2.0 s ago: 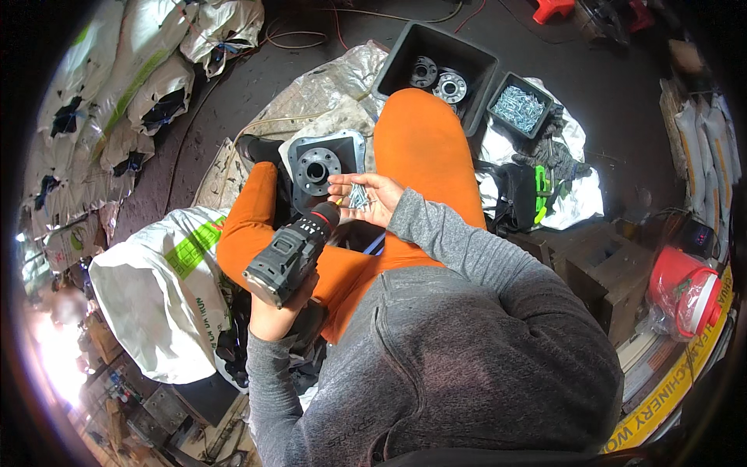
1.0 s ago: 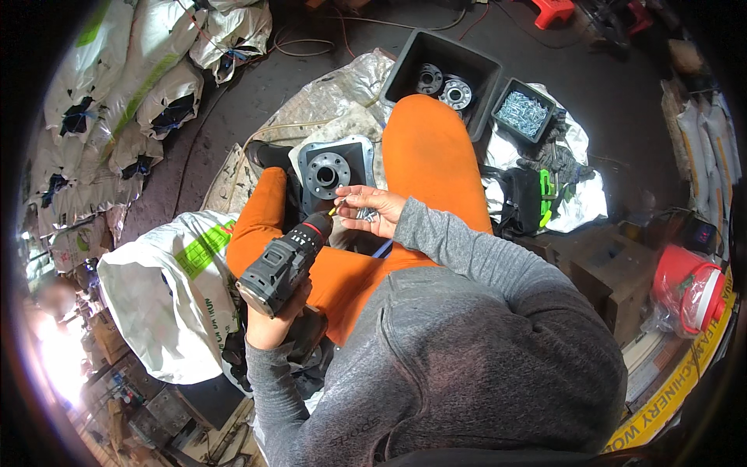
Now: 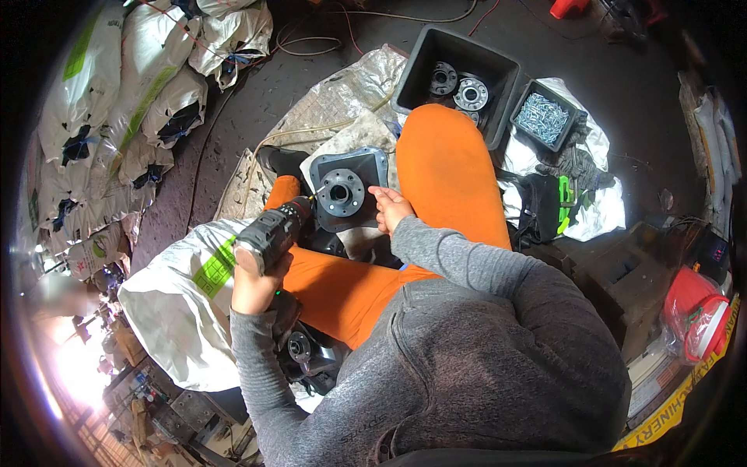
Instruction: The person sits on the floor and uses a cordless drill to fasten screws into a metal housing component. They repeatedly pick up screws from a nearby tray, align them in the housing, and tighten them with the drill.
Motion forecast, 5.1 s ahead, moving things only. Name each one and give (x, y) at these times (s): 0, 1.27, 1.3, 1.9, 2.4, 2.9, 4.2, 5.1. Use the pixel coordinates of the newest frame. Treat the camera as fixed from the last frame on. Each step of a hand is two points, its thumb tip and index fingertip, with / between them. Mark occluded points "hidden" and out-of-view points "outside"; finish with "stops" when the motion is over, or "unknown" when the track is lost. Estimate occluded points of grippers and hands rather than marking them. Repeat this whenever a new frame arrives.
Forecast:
cordless drill: (272, 233) (283, 209) (285, 209) (317, 275) (318, 279) (309, 276) (342, 277) (298, 215)
handful of silver screws: hidden hidden hidden (389, 211) (386, 222) (385, 233) (374, 220) hidden
left hand: (285, 258)/(282, 238) (292, 227)/(292, 212) (294, 229)/(292, 216) (340, 301)/(333, 286) (341, 306)/(334, 289) (332, 298)/(326, 284) (346, 297)/(324, 251) (308, 238)/(303, 215)
right hand: (374, 189)/(367, 190) (351, 193)/(356, 192) (351, 191)/(356, 189) (379, 198)/(363, 192) (373, 202)/(359, 203) (368, 213)/(357, 218) (357, 200)/(354, 206) (352, 195)/(356, 195)

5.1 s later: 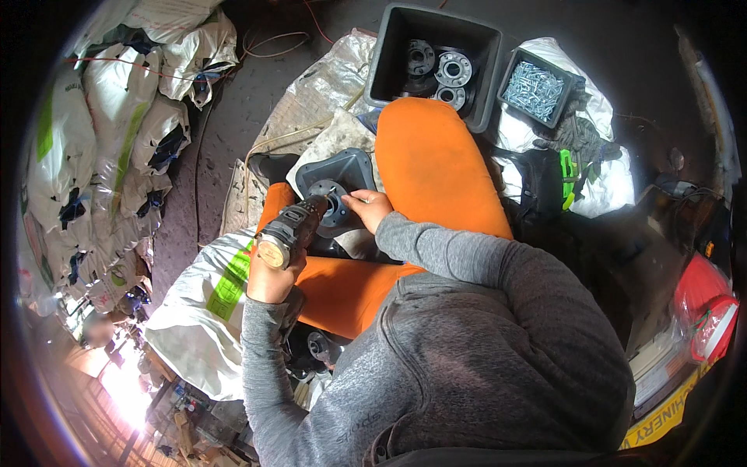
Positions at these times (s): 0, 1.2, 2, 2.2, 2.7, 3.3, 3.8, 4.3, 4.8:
cordless drill: (291, 231) (366, 299) (363, 310) stops
black square housing with flange: (335, 189) (341, 186) (285, 308) (309, 279) hidden hidden hidden hidden hidden
black square housing: hidden hidden hidden hidden (220, 294) (205, 320) (346, 181) (351, 184) (350, 187)
round flange ring with holes: (419, 57) (419, 57) (419, 57) (419, 57) (419, 57) (419, 57) (419, 56) (351, 63) (340, 188)
left hand: (301, 257)/(292, 234) (359, 331)/(342, 293) (278, 319)/(286, 319) (296, 282)/(295, 282) (224, 301)/(221, 307) (220, 338)/(206, 328) (344, 205)/(336, 199) (341, 213)/(328, 195) (349, 329)/(345, 312)
right hand: (342, 199)/(347, 196) (348, 188)/(353, 183) (332, 220)/(337, 223) (353, 197)/(358, 203) (380, 169)/(391, 182) (451, 62)/(448, 63) (421, 63)/(435, 62) (386, 80)/(385, 69) (370, 196)/(364, 193)

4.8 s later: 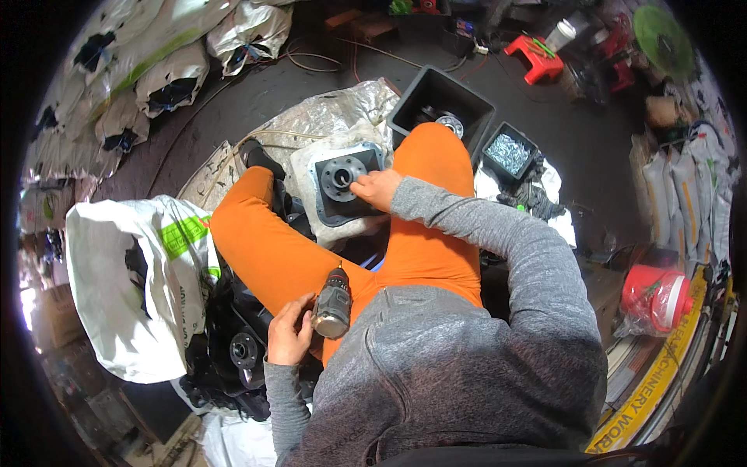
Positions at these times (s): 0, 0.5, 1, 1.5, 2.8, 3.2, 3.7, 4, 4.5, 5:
cordless drill: (331, 306) (329, 304) (272, 280) (306, 256) (294, 277) (268, 220) (280, 181) (272, 175) (277, 165) (292, 173)
handful of silver screws: hidden hidden (372, 189) (379, 206) (380, 219) hidden hidden hidden hidden hidden
left hand: (308, 316)/(309, 295) (329, 324)/(313, 283) (309, 306)/(270, 251) (332, 278)/(313, 230) (319, 298)/(303, 248) (293, 240)/(285, 221) (304, 196)/(297, 175) (289, 197)/(283, 181) (296, 185)/(287, 173) (313, 189)/(307, 169)
right hand: (364, 194)/(360, 190) (355, 191)/(353, 179) (361, 169)/(344, 174) (376, 184)/(352, 184) (361, 215)/(350, 217) (374, 202)/(362, 203) (352, 184)/(350, 195) (349, 177)/(348, 185) (347, 177)/(346, 184) (354, 182)/(356, 189)

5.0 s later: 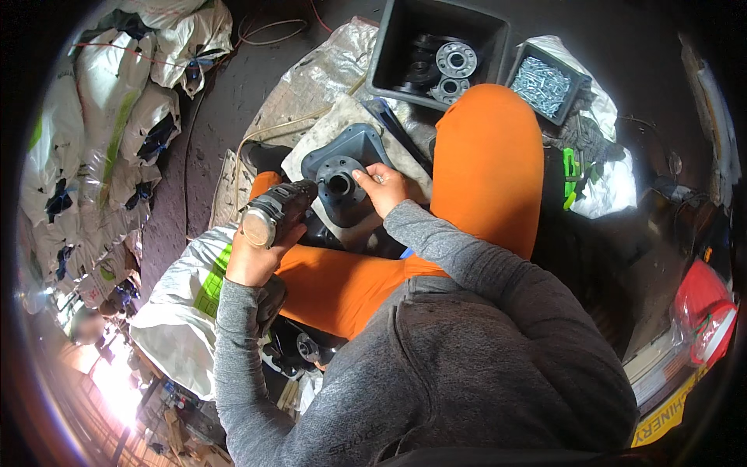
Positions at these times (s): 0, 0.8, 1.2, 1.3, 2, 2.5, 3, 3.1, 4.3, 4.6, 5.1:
cordless drill: (277, 212) (278, 218) (208, 269) (251, 297) (321, 302) (303, 302) (314, 305) (313, 304) (307, 314) (324, 323) (287, 291)
handful of silver screws: hidden hidden hidden (405, 183) (381, 214) (383, 230) (376, 230) (375, 233) (376, 236) (383, 241) hidden
left hand: (299, 233)/(287, 208) (300, 234)/(289, 228) (234, 280)/(224, 253) (278, 305)/(261, 276) (343, 320)/(328, 295) (328, 320)/(314, 298) (334, 323)/(312, 291) (337, 324)/(312, 288) (336, 337)/(303, 297) (342, 338)/(316, 302) (313, 313)/(292, 280)
right hand: (354, 174)/(363, 174) (347, 175)/(361, 173) (374, 158)/(373, 160) (392, 161)/(378, 163) (372, 194)/(356, 198) (362, 211)/(351, 217) (358, 209)/(351, 214) (356, 211)/(350, 217) (353, 218)/(350, 231) (355, 228)/(357, 240) (379, 159)/(371, 167)

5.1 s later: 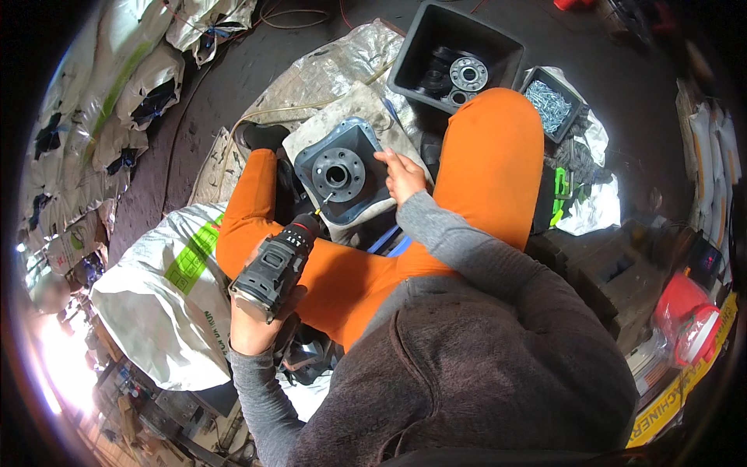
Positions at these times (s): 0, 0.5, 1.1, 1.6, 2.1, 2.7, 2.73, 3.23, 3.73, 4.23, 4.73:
cordless drill: (275, 266) (272, 224) (274, 210) (288, 183) (291, 191) (285, 245) (290, 250) (310, 273) (311, 277) (308, 278) (297, 281)
handful of silver screws: hidden hidden hidden hidden hidden (375, 164) (375, 168) (379, 195) (375, 204) (373, 204) (380, 205)
black square housing: (343, 170) (335, 162) (333, 164) (338, 161) (343, 151) (346, 168) stops
left hand: (301, 295)/(283, 255) (295, 251)/(281, 207) (296, 237)/(284, 193) (296, 216)/(287, 180) (286, 216)/(294, 174) (302, 267)/(299, 245) (310, 275)/(306, 255) (330, 296)/(319, 277) (330, 299)/(319, 274) (327, 307)/(312, 271) (317, 305)/(307, 284)
right hand: (384, 152)/(374, 159) (349, 149)/(346, 150) (345, 151)/(343, 153) (345, 154)/(347, 160) (342, 158)/(353, 171) (367, 144)/(357, 140) (369, 152)/(357, 144) (369, 176)/(352, 172) (361, 182)/(347, 184) (358, 182)/(349, 187) (366, 175)/(353, 191)

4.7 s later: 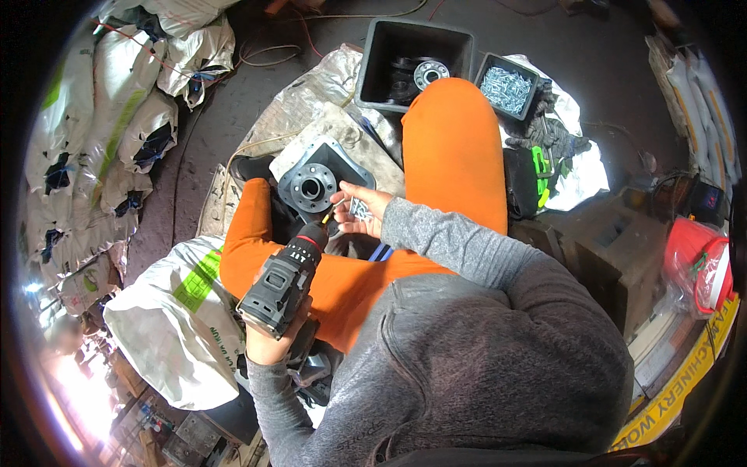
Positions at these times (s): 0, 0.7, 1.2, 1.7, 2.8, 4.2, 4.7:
cordless drill: (284, 281) (287, 285) (301, 285) (276, 254) (291, 222) (298, 289) (300, 288)
handful of silver screws: (360, 210) (356, 222) (357, 225) hidden hidden (357, 222) (350, 219)
left hand: (304, 303)/(292, 284) (301, 299)/(291, 279) (312, 299)/(290, 256) (293, 276)/(286, 256) (294, 249)/(294, 214) (321, 306)/(310, 293) (318, 307)/(304, 276)
right hand: (342, 184)/(334, 201) (334, 200)/(336, 213) (331, 205)/(337, 216) (341, 196)/(343, 205) (324, 213)/(331, 217) (342, 204)/(334, 206) (337, 202)/(331, 207)

